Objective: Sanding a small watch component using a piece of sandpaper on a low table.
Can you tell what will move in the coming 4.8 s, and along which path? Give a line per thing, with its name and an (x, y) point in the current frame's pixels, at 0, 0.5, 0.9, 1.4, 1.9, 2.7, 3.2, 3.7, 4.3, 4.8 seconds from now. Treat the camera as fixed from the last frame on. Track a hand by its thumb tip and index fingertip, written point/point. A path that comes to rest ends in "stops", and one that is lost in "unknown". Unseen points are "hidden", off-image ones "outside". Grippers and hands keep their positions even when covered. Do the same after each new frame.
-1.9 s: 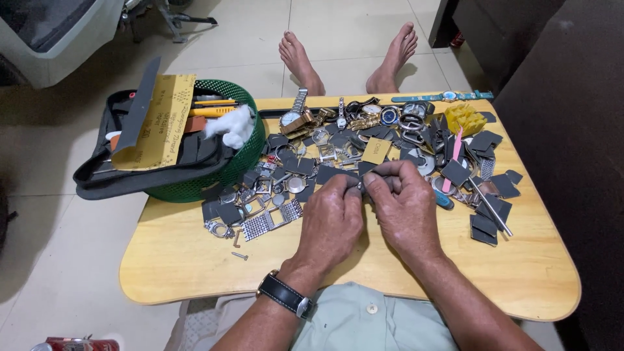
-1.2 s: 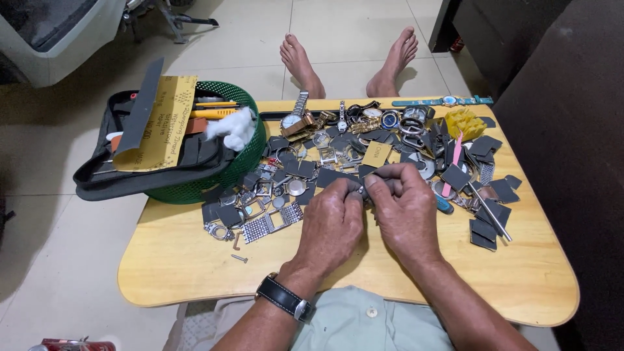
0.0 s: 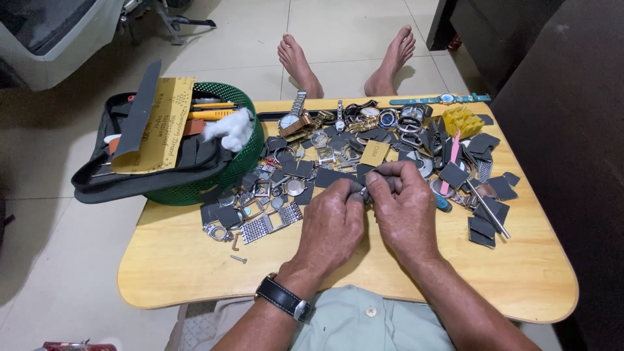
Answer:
right hand: (374, 175)/(377, 170) (386, 170)/(390, 164) (376, 176)/(382, 170) (373, 177)/(379, 172) stops

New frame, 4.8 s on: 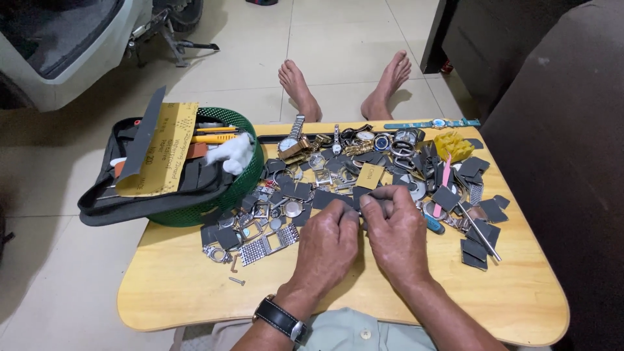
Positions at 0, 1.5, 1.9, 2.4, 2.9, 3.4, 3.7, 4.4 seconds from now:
left hand: (351, 217)/(352, 230) (353, 209)/(358, 221) (352, 216)/(363, 221) (344, 211)/(358, 213) (344, 211)/(358, 214) (345, 212)/(359, 220) stops

